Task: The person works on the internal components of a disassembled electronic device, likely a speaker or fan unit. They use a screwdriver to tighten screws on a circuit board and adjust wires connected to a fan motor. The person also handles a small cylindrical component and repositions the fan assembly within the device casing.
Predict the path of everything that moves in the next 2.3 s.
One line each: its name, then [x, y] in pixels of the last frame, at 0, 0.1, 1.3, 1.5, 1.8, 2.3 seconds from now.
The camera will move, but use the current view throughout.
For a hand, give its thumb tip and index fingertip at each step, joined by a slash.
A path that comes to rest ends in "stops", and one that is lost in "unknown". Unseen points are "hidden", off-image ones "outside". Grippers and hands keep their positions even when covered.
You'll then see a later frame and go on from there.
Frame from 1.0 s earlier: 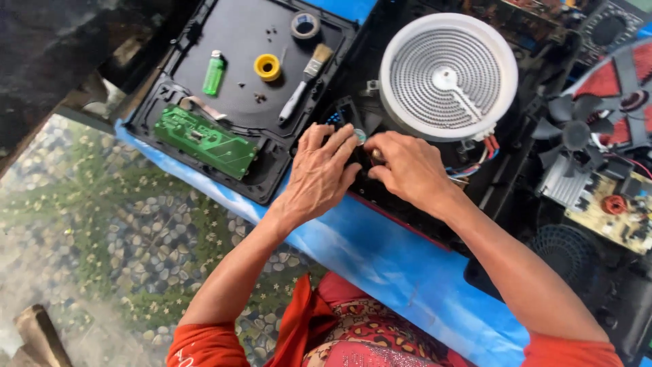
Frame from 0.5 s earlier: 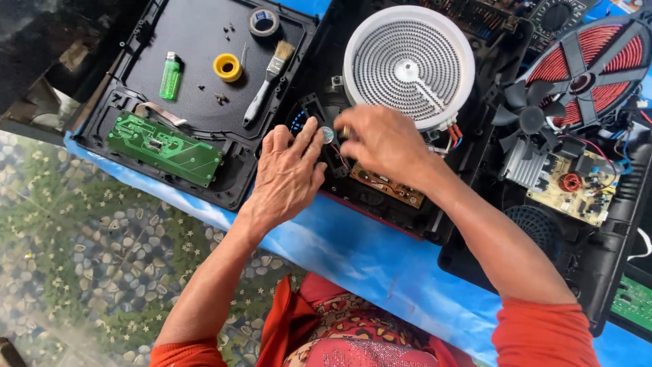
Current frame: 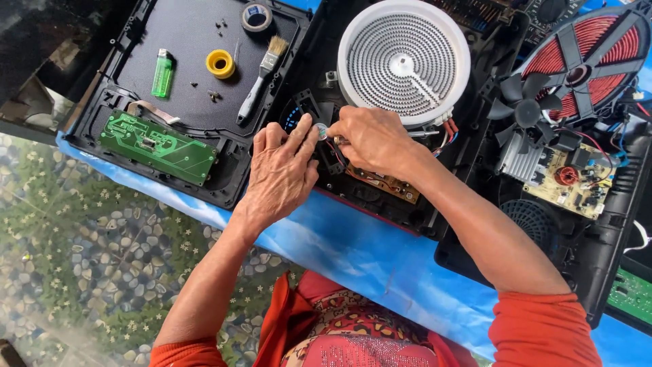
small screwdriver with metal shaft: [340, 141] [342, 140] [315, 118] [262, 95] [245, 69] [230, 56]
left hand: [315, 164]/[316, 130] [314, 163]/[316, 128] [316, 160]/[311, 126] [314, 158]/[303, 151] [309, 156]/[299, 151] [309, 157]/[303, 157]
right hand: [339, 144]/[336, 140] [339, 145]/[340, 143] [309, 128]/[305, 122] [253, 104]/[258, 101] [203, 81]/[204, 79] [185, 73]/[188, 78]

